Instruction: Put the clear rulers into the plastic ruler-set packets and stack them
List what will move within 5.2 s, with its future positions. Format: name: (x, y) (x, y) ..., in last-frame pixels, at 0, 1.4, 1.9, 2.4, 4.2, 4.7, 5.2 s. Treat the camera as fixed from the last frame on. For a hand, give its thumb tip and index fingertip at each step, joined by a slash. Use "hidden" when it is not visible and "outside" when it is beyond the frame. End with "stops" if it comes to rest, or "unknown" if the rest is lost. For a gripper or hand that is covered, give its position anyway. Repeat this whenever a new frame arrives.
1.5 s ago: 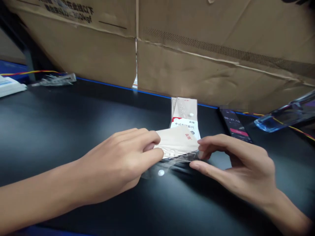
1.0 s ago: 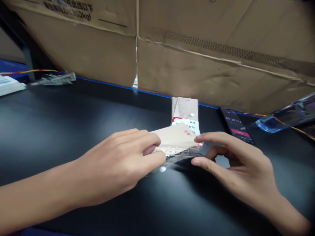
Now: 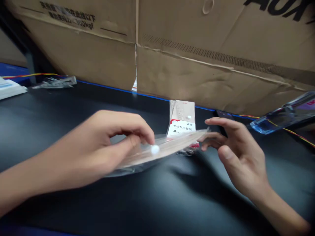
red-trimmed ruler-set packet: (158, 150) (190, 173) (149, 130) (150, 125) (154, 119) stops
clear stencil ruler: hidden (186, 151) (152, 109) (160, 111) hidden hidden hidden
left hand: (143, 137)/(150, 147) (176, 197)/(175, 183) (150, 126)/(142, 135) (146, 142)/(147, 124) (110, 137)/(108, 126) unknown
right hand: (216, 144)/(214, 122) (196, 159)/(183, 148) (199, 147)/(192, 147) (192, 150)/(189, 145) unknown

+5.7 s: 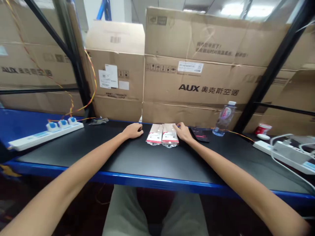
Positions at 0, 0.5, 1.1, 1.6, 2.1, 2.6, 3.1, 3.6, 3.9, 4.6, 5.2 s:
red-trimmed ruler-set packet: (156, 134) (156, 134) (156, 134) (156, 134) (156, 134) (156, 134) (154, 140) (152, 139) (156, 131) (155, 124) (149, 120)
red-trimmed ruler-set packet: (170, 134) (175, 132) (163, 131) (169, 140) (136, 135) stops
clear stencil ruler: hidden hidden (161, 107) (160, 112) (183, 125) (177, 122) (172, 118) (172, 118) (172, 118) (172, 118) hidden
clear stencil ruler: hidden hidden hidden hidden (157, 123) (157, 123) (157, 128) (153, 130) (158, 122) (157, 120) (170, 123)
left hand: (144, 131)/(144, 128) (156, 130)/(157, 131) (159, 124)/(160, 130) (164, 134)/(164, 138) (137, 127)/(133, 130) (144, 128)/(142, 129) (155, 138)/(151, 138) (154, 134)/(150, 127) (153, 127)/(153, 129) (151, 123)/(153, 125) (145, 124)/(146, 125)
right hand: (174, 129)/(176, 127) (180, 123)/(180, 119) (171, 124)/(171, 124) (165, 131)/(168, 133) (183, 128)/(185, 125) (181, 131)/(180, 131) (167, 133)/(166, 133) (159, 130)/(156, 125) (162, 121)/(161, 122) (163, 123)/(163, 123) (169, 120)/(170, 121)

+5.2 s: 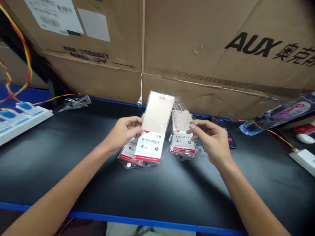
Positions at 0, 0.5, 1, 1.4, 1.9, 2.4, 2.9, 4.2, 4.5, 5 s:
red-trimmed ruler-set packet: (153, 128) (138, 136) (141, 128) (141, 128) (141, 128) (141, 128) (141, 128) hidden hidden hidden
red-trimmed ruler-set packet: (183, 133) (183, 133) (183, 133) (181, 134) (169, 145) (171, 149) (172, 153) (138, 135) stops
clear stencil ruler: (188, 125) (201, 135) hidden hidden hidden hidden hidden hidden hidden hidden
clear stencil ruler: hidden (175, 122) (175, 122) (173, 124) (158, 128) (160, 129) (164, 133) (200, 132) stops
left hand: (146, 132)/(147, 130) (135, 127)/(132, 126) (146, 132)/(145, 133) (164, 141)/(162, 138) (167, 149)/(167, 148) (166, 150)/(166, 150) (169, 157)/(170, 156) (128, 126)/(125, 125) (130, 125)/(126, 126) (144, 131)/(137, 120)
right hand: (190, 127)/(191, 128) (200, 135)/(200, 132) (188, 137)/(188, 131) (195, 135)/(196, 131) (186, 145)/(184, 135) (186, 146)/(185, 143) (173, 154)/(176, 150) (218, 145)/(234, 132) (219, 143)/(230, 133) (210, 143)/(213, 132)

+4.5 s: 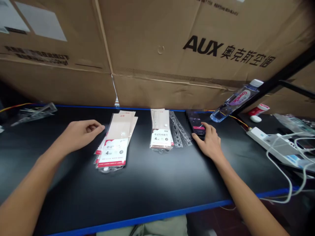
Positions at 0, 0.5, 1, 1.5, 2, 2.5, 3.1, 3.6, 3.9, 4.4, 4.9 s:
brown-trimmed ruler-set packet: (161, 129) (161, 129) (162, 131) (145, 153) (142, 154) (149, 149) (150, 146) (153, 152) (155, 153) (122, 125) (115, 136)
clear stencil ruler: (155, 120) (150, 123) (145, 128) (138, 133) (137, 133) (142, 127) (143, 128) (145, 135) (147, 135) (180, 121) (175, 129)
left hand: (105, 130)/(102, 131) (122, 134)/(113, 124) (116, 134)/(118, 129) (150, 151)/(155, 141) (147, 150)/(146, 146) (150, 142)/(153, 137) (148, 144)/(149, 139) (151, 149)/(152, 143) (150, 153)/(152, 144) (123, 133)/(122, 126) (109, 125)/(103, 119)
right hand: (194, 134)/(201, 123) (185, 134)/(187, 124) (167, 130)/(166, 125) (153, 148)/(146, 145) (163, 147)/(164, 151) (165, 139)/(164, 134) (158, 141)/(159, 139) (152, 152)/(151, 143) (151, 151)/(153, 144) (179, 120)/(180, 120) (171, 126)/(171, 123)

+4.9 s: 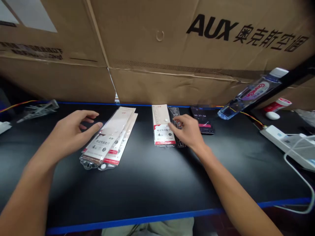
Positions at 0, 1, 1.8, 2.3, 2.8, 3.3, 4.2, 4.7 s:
red-trimmed ruler-set packet: (163, 125) (145, 160) (146, 165) (142, 151) (145, 155) (107, 128) (107, 135) (109, 138)
clear stencil ruler: hidden (141, 137) (144, 138) (133, 130) (143, 137) (177, 126) (179, 122) (182, 127)
left hand: (104, 122)/(99, 115) (147, 156)/(151, 149) (146, 154)/(150, 149) (136, 144)/(142, 138) (143, 159)/(150, 144) (111, 127)/(107, 114) (114, 126)/(114, 121) (150, 157)/(154, 149)
right hand: (172, 123)/(172, 120) (155, 156)/(156, 156) (160, 159)/(164, 163) (154, 144)/(155, 141) (148, 153)/(152, 152) (178, 123)/(177, 120) (175, 125)/(176, 116) (156, 144)/(145, 136)

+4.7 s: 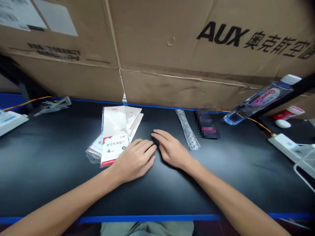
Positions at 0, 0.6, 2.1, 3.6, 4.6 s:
red-trimmed ruler-set packet: (115, 136) (115, 136) (141, 152) (142, 152) (149, 151)
clear stencil ruler: (188, 129) (185, 117) (160, 154) (157, 160) (155, 147)
left hand: (154, 157)/(159, 149) (148, 162)/(158, 161) (150, 156)/(147, 141) (146, 147)/(147, 143) (140, 143)/(150, 147)
right hand: (160, 145)/(150, 136) (173, 131)/(168, 127) (160, 144)/(157, 134) (156, 145)/(156, 136) (163, 159)/(161, 162)

